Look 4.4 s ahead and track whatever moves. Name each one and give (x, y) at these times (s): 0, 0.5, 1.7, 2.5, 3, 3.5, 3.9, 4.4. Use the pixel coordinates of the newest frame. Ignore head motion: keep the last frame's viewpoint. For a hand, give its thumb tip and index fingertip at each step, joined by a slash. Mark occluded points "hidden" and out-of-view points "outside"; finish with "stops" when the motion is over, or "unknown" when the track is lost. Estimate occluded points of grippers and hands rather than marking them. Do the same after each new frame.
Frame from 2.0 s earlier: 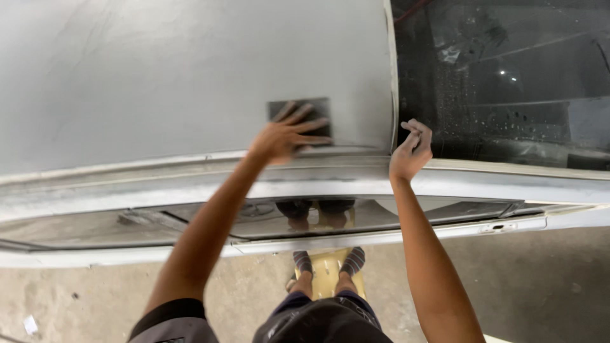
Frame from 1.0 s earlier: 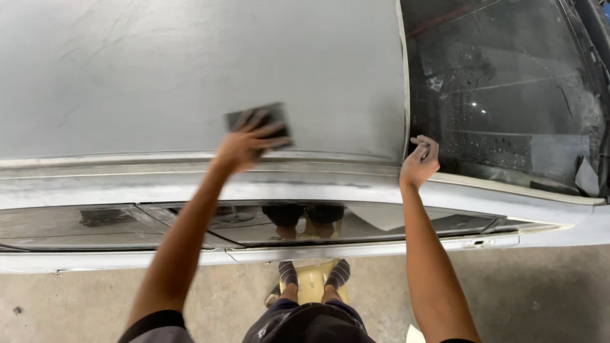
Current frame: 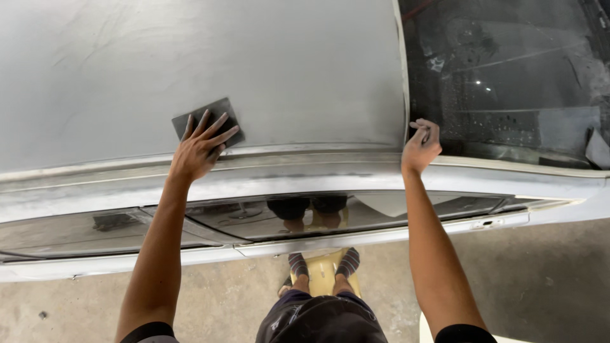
dark square sanding pad: (209, 129) (236, 126) (335, 124) (338, 127) (344, 130) (349, 134) (354, 136) (374, 133)
left hand: (234, 145)/(247, 124) (255, 147)/(270, 128) (353, 151)/(368, 138) (356, 157)/(372, 142) unknown
right hand: (427, 126)/(420, 119) (424, 129)/(417, 121) (421, 130)/(417, 120) (420, 148)/(417, 137) (421, 155)/(422, 153) (422, 158)/(421, 155) (424, 154)/(418, 147) (422, 152)/(415, 147)

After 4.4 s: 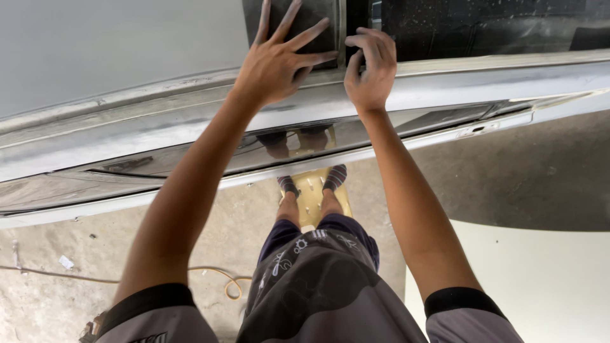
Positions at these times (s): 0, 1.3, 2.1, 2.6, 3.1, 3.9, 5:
dark square sanding pad: (291, 29) (219, 33) (205, 44) (166, 67) (128, 90) (132, 67) (149, 56)
left hand: (299, 66)/(322, 59) (238, 75)/(260, 54) (222, 76)/(238, 58) unknown
right hand: (362, 49)/(351, 43) (372, 42)/(361, 34) (301, 46)/(292, 22) (298, 55)/(297, 41) (295, 54)/(288, 40) (150, 97)/(121, 85) (168, 96)/(135, 89)

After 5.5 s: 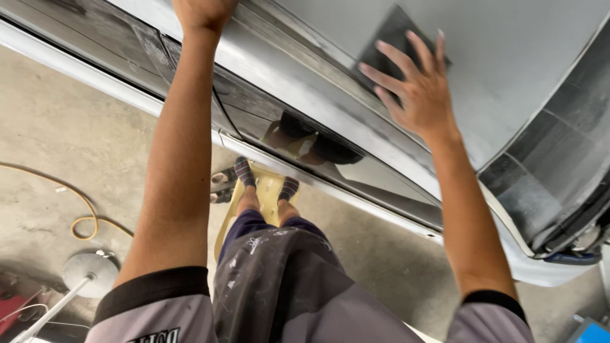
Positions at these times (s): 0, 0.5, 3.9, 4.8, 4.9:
dark square sanding pad: (402, 57) (400, 54) (378, 37) (373, 30) (351, 15)
right hand: (377, 91)/(365, 74) (371, 85)/(355, 63) (364, 80)/(346, 60) (353, 72)/(333, 47) (343, 67)/(321, 44)

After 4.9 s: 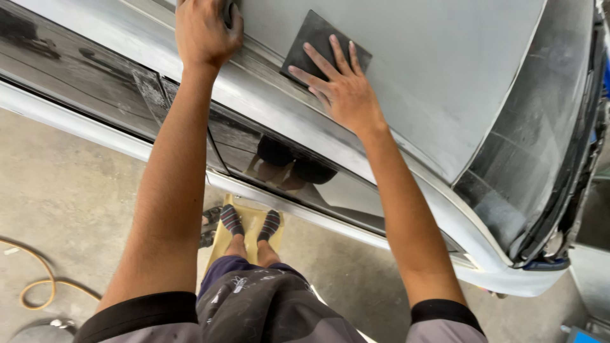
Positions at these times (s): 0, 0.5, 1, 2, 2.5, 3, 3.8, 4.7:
dark square sanding pad: (326, 55) (333, 63) (365, 87) (412, 125) (401, 132) (368, 109) (419, 142) (391, 118)
left hand: (229, 12)/outside (224, 6)/outside outside outside outside outside outside outside
right hand: (322, 98)/(302, 79) (314, 95)/(295, 74) (335, 106)/(318, 83) (393, 152)/(381, 132) (412, 164)/(387, 149) (380, 138)/(352, 123) (391, 157)/(391, 134) (375, 145)/(373, 125)

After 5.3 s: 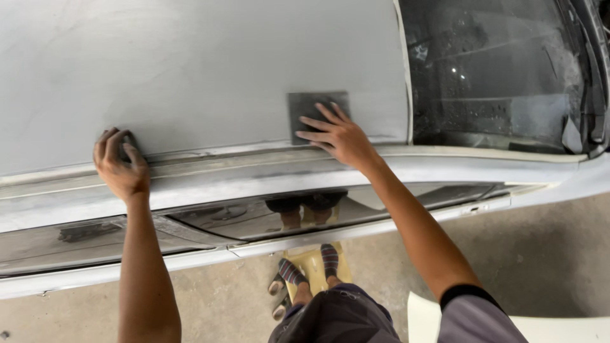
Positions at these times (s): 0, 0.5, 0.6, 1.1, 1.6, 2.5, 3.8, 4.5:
dark square sanding pad: (319, 118) (276, 119) (239, 122) (180, 131) (155, 136) (133, 136) (89, 141) (79, 152)
left hand: (125, 147)/(127, 134) (132, 141)/(129, 129) (133, 140)/(130, 128) (135, 141)/(129, 125) (138, 144)/(128, 119) (154, 157)/(164, 134) (117, 163)/(111, 136) (112, 158)/(90, 133)
right hand: (301, 147)/(287, 134) (254, 148)/(238, 139) (231, 150)/(215, 140) (187, 154)/(167, 149) (170, 145)/(151, 133) (212, 138)/(200, 123) (216, 141)/(201, 126) (217, 142)/(202, 126)

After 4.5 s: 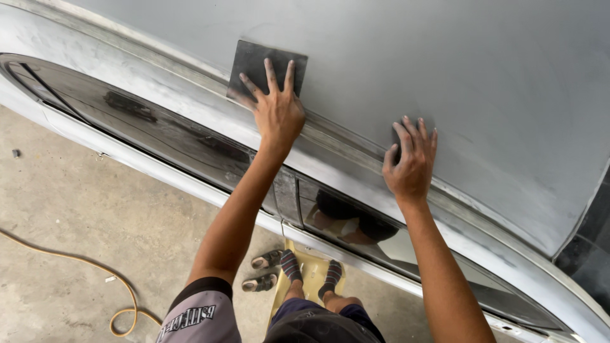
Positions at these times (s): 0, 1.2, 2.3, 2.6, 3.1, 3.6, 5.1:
dark square sanding pad: (268, 75) (233, 50) (215, 43) (200, 38) (208, 42) (279, 74) (394, 117)
left hand: (289, 98)/(288, 63) (273, 63)/(251, 40) (262, 64)/(234, 41) (264, 62)/(228, 39) (257, 55)/(230, 35) (292, 89)/(287, 68) (406, 147)/(419, 120)
right hand: (396, 146)/(398, 125) (396, 148)/(396, 124) (394, 147)/(395, 124) (394, 147)/(395, 124) (394, 147)/(395, 124) (393, 147)/(395, 124) (519, 223)/(537, 209)

